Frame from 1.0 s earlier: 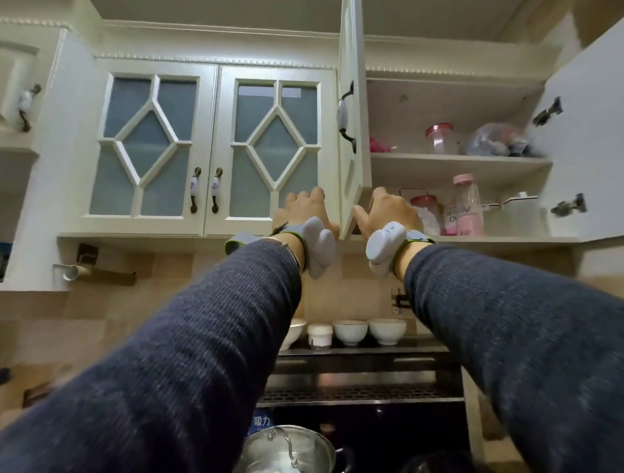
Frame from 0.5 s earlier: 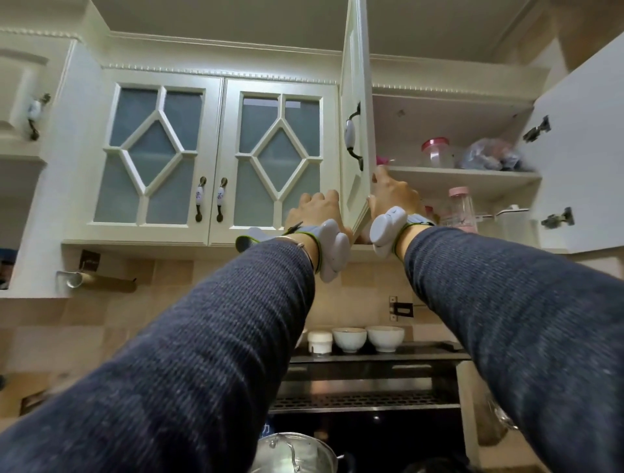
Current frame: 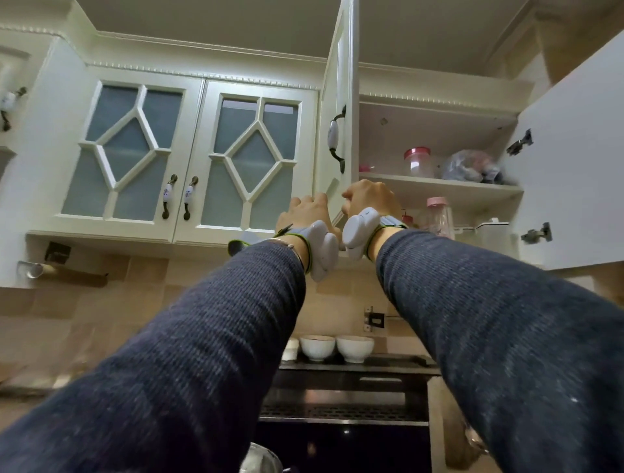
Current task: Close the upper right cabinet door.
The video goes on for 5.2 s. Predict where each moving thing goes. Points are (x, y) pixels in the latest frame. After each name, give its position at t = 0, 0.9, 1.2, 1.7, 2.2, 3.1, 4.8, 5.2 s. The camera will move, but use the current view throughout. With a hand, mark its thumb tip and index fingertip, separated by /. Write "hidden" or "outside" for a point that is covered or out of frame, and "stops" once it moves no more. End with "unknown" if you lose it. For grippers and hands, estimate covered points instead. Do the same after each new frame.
cream panelled cabinet door, handle on its right edge: (338, 107) (392, 162) (391, 172) (379, 181) (370, 187) (363, 182) stops
cream panelled cabinet door, handle on its left edge: (575, 161) (575, 161) (575, 161) (575, 161) (575, 161) (575, 161) (600, 156) (577, 150)
left hand: (332, 228)/(323, 202) (424, 262)/(417, 225) (425, 270)/(424, 235) (427, 274)/(424, 244) (423, 275)/(418, 250) (429, 277)/(418, 253) outside/(618, 249) outside
right hand: (351, 200)/(345, 196) (444, 224)/(434, 213) (450, 236)/(448, 229) (440, 263)/(444, 239) (429, 270)/(435, 247) (440, 274)/(443, 254) outside outside

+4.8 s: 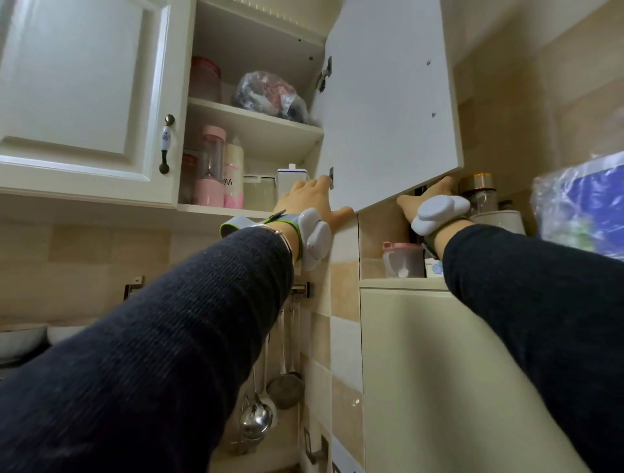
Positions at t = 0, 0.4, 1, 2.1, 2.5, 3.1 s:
cream panelled cabinet door, handle on its left edge: (390, 96) (377, 91) (323, 66) (290, 106) (289, 108) (290, 111)
left hand: (347, 205)/(330, 177) (355, 196)/(339, 164) (334, 164)/(313, 149) (184, 224)/(183, 179) (188, 231)/(186, 189) (185, 233)/(185, 194)
right hand: (408, 206)/(421, 219) (383, 197)/(424, 178) (308, 207)/(320, 174) (190, 227)/(192, 188) (192, 232)/(190, 193) (193, 232)/(191, 196)

